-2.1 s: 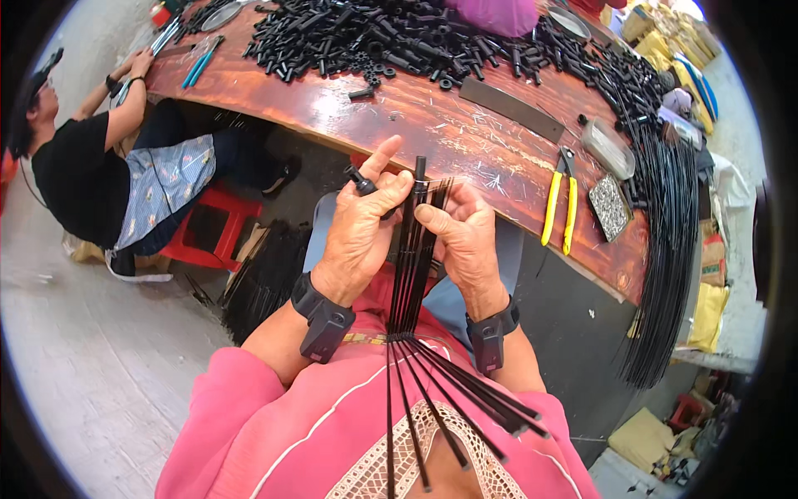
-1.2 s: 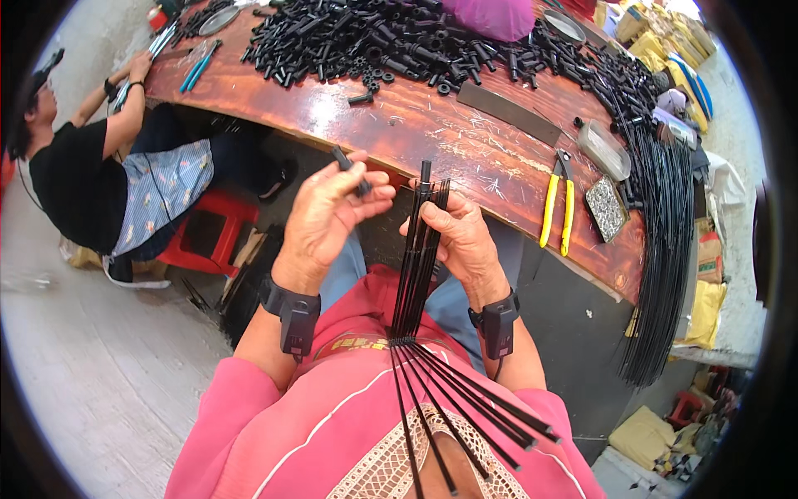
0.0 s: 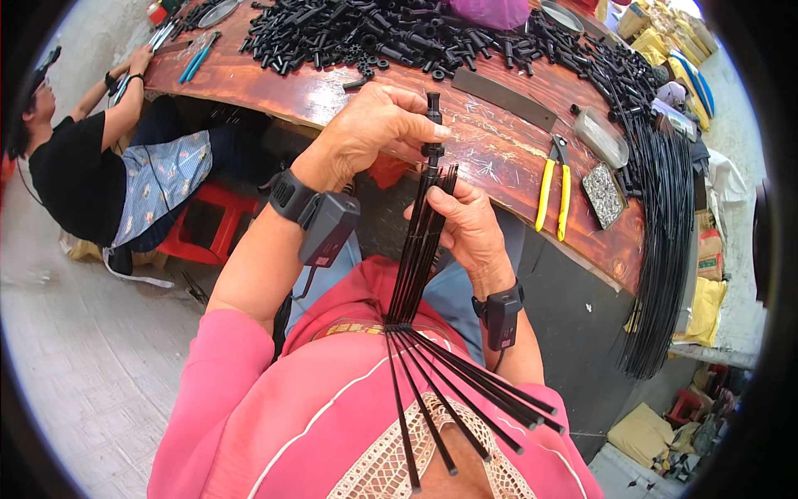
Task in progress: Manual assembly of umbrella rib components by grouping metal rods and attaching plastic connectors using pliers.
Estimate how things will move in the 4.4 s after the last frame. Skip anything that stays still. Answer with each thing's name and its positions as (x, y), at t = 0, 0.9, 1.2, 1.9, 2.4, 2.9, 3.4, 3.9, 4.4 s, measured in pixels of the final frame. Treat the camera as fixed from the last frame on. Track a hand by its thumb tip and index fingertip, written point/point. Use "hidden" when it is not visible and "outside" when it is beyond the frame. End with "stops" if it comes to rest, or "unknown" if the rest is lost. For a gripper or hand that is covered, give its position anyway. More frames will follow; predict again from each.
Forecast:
black plastic tubular connector: (434, 120) (435, 136) (434, 139) (430, 141) (429, 142) (430, 142) (426, 143) (422, 141) (411, 137)
left hand: (441, 130)/(441, 124) (437, 144)/(452, 131) (431, 150)/(449, 112) (416, 180)/(448, 122) (414, 180)/(446, 123) (415, 179)/(449, 127) (419, 177)/(446, 131) (414, 171)/(434, 114) (392, 172)/(397, 107)
right hand: (431, 192)/(421, 184) (437, 196)/(423, 188) (436, 194)/(419, 187) (430, 190)/(414, 185) (429, 191)/(414, 188) (430, 190)/(415, 187) (426, 188)/(413, 187) (421, 186)/(411, 183) (414, 192)/(403, 189)

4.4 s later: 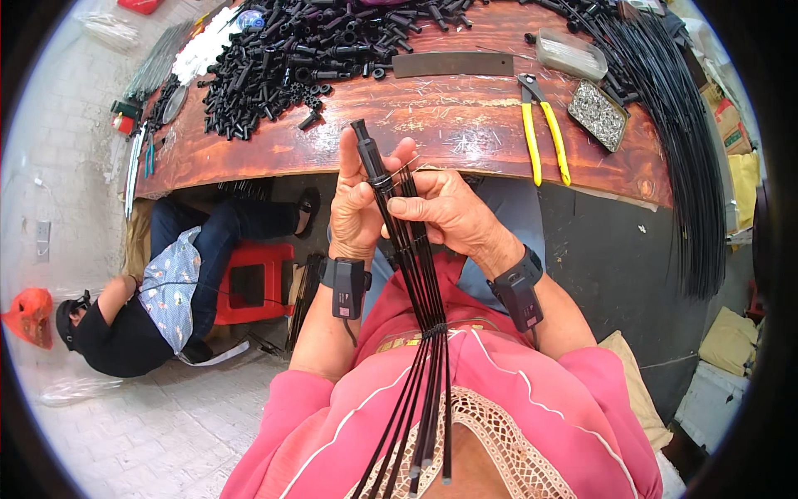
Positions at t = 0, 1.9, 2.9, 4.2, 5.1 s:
bundle of black umbrella ribs: (415, 262) (372, 246) (353, 236) (343, 242) (343, 239)
black plastic tubular connector: (369, 150) (326, 131) (312, 141) (300, 151) (294, 148)
left hand: (364, 192)/(347, 126) (350, 158)/(339, 152) (315, 176)/(316, 163) (292, 174)/(308, 172) (295, 169)/(305, 160)
right hand: (392, 201)/(385, 201) (350, 187)/(337, 175) (348, 193)/(360, 208) (332, 199)/(347, 213) (325, 193)/(342, 200)

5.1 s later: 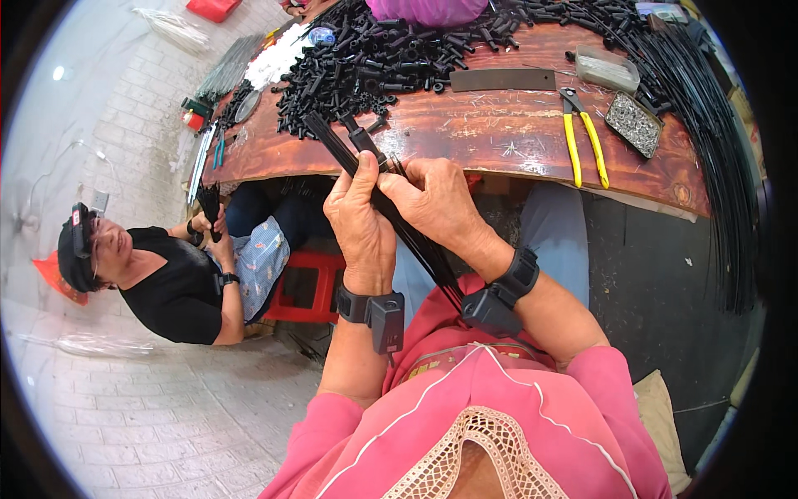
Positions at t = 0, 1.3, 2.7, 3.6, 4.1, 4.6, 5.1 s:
bundle of black umbrella ribs: (399, 225) (402, 225) (383, 227) (383, 222) (389, 222) (397, 213) (396, 215)
black plastic tubular connector: (363, 140) (366, 140) (342, 148) (347, 146) (350, 152) (371, 154) (370, 153)
left hand: (363, 157)/(371, 152) (372, 158)/(379, 157) (330, 167)/(361, 156) (331, 167)/(369, 156) (332, 172)/(371, 158) (344, 182)/(405, 163) (349, 173)/(403, 150)
right hand: (387, 180)/(402, 192) (394, 182)/(397, 191) (371, 190)/(384, 198) (372, 195)/(395, 204) (376, 189)/(391, 155) (395, 210)/(390, 189) (400, 194)/(415, 189)

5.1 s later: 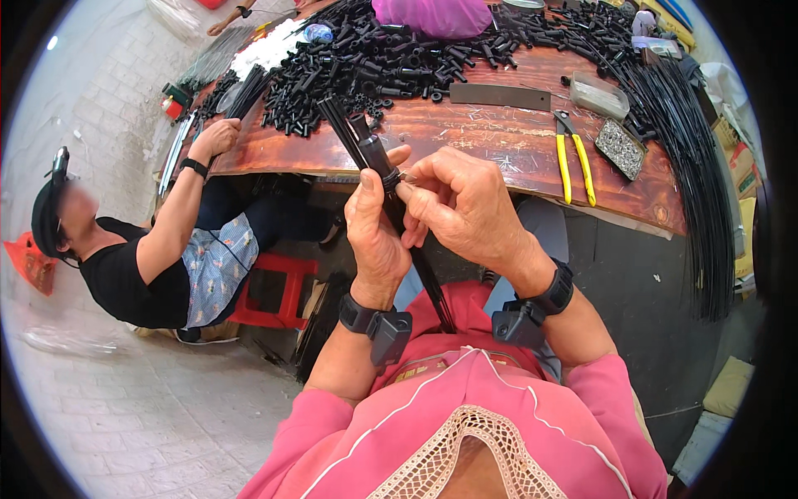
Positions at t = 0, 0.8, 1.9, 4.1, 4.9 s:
bundle of black umbrella ribs: (397, 218) (405, 212) (402, 212) (419, 217) (418, 210)
black plastic tubular connector: (374, 152) (387, 145) (379, 151) (414, 165) (406, 156)
yellow-handled pliers: (571, 148) (571, 148) (536, 189) (499, 241) (495, 186)
left hand: (353, 170)/(405, 153) (368, 169)/(420, 190) (353, 160)/(428, 160) (455, 216)/(457, 189) (363, 162)/(453, 171)
right hand: (405, 197)/(417, 193) (428, 182)/(437, 175) (544, 223)/(539, 195) (502, 295)/(505, 266) (533, 191)/(529, 172)

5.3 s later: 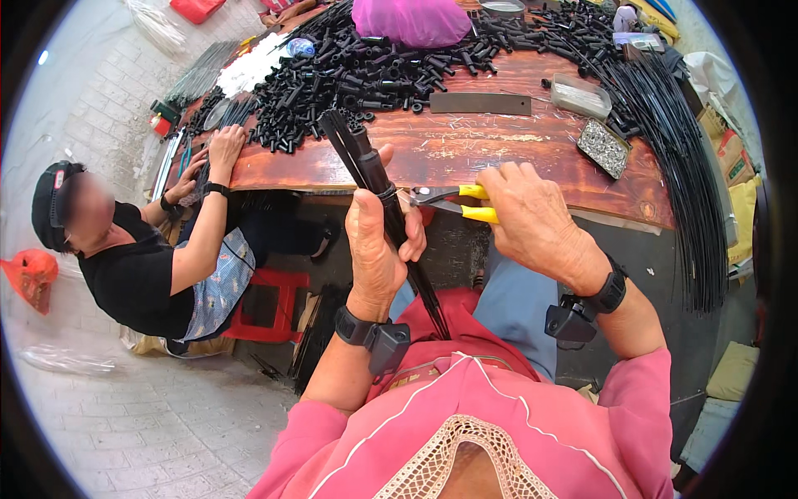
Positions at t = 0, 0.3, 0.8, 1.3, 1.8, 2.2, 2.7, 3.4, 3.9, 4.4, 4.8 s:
bundle of black umbrella ribs: (394, 225) (391, 226) (392, 230) (387, 231) (384, 228) (382, 227) (374, 230) (394, 233) (410, 232) stops
black plastic tubular connector: (372, 166) (370, 169) (371, 171) (365, 174) (362, 171) (360, 166) (346, 169) (386, 188) (406, 183) stops
yellow-handled pliers: (471, 202) (475, 184) (469, 177) (460, 187) (450, 193) (447, 187) (430, 205) (483, 239) (497, 232) (497, 251) (497, 213)
left hand: (334, 192)/(392, 153) (345, 196)/(410, 162) (352, 197)/(416, 171) (348, 200)/(412, 175) (346, 198)/(404, 169) (344, 189)/(396, 164) (340, 187)/(380, 171) (411, 221)/(399, 170) (435, 227)/(423, 172) (439, 228)/(436, 185) (447, 234)/(437, 179)
right hand: (498, 213)/(495, 195) (503, 187)/(492, 162) (500, 171)/(481, 132) (480, 172)/(478, 152) (460, 196)/(451, 171) (482, 194)/(463, 147) (457, 220)/(457, 181) (517, 297)/(484, 290) (515, 270)/(494, 231) (516, 310)/(498, 297) (527, 221)/(517, 174)

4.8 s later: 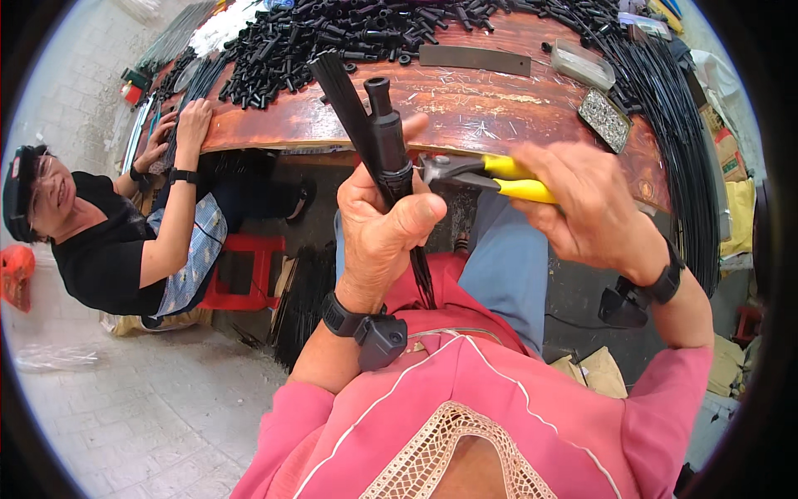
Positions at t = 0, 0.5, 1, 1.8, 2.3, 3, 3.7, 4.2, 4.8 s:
bundle of black umbrella ribs: (394, 187) (397, 186) (382, 183) (386, 178) (386, 181) (367, 161) (381, 175) (384, 177) (380, 188)
black plastic tubular connector: (388, 135) (395, 134) (364, 119) (369, 111) (365, 113) (348, 110) (352, 116) (356, 115) (361, 116)
yellow-handled pliers: (496, 176) (491, 212) (463, 165) (458, 156) (458, 157) (541, 134) (582, 85) (626, 78) (504, 97)
left hand: (442, 197)/(428, 134) (408, 168)/(443, 145) (311, 134)/(415, 134) (318, 126)/(414, 119) (316, 131)/(411, 122) (307, 129)/(391, 117) (314, 126)/(399, 121) (318, 126)/(404, 122) (312, 136)/(402, 125)
right hand: (529, 187)/(521, 135) (535, 271)/(519, 251) (507, 200)/(479, 133) (489, 184)/(475, 112) (493, 165)/(487, 104) (539, 143)/(552, 129) (598, 105)/(596, 103) (606, 107)/(605, 96) (456, 158)/(449, 133)

